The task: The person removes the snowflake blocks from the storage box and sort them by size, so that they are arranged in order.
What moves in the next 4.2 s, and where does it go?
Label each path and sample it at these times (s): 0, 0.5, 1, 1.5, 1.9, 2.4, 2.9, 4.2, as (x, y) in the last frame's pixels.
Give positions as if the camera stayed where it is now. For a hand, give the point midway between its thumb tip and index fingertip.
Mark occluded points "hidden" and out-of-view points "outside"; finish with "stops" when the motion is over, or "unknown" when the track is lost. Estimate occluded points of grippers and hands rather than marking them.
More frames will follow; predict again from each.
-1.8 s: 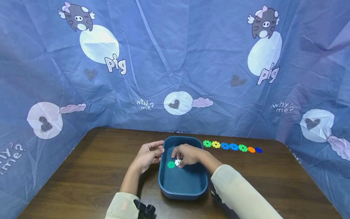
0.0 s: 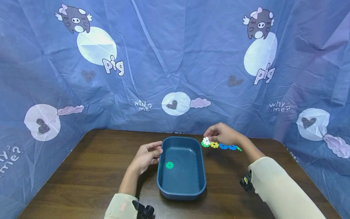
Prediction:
white snowflake block: (206, 141) (234, 134) (256, 139) (265, 147) (264, 147) (263, 148) (262, 149) hidden
right hand: (204, 137) (231, 132) (252, 136) (261, 146) (261, 145) (261, 146) (261, 146) (227, 134)

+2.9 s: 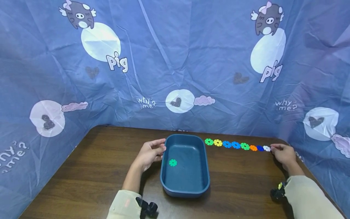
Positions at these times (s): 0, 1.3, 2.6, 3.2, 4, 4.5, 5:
right hand: (265, 145) (232, 132) (181, 152) (172, 162) (171, 161) (172, 163) (174, 162)

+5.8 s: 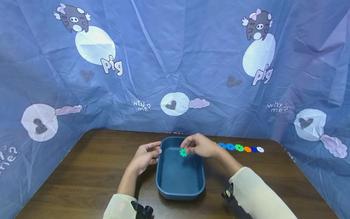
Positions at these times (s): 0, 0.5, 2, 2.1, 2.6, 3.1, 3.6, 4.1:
dark green snowflake block: (184, 152) (204, 139) (268, 144) (269, 147) (270, 150) (268, 150) stops
right hand: (182, 148) (202, 136) (263, 144) (265, 146) (265, 149) stops

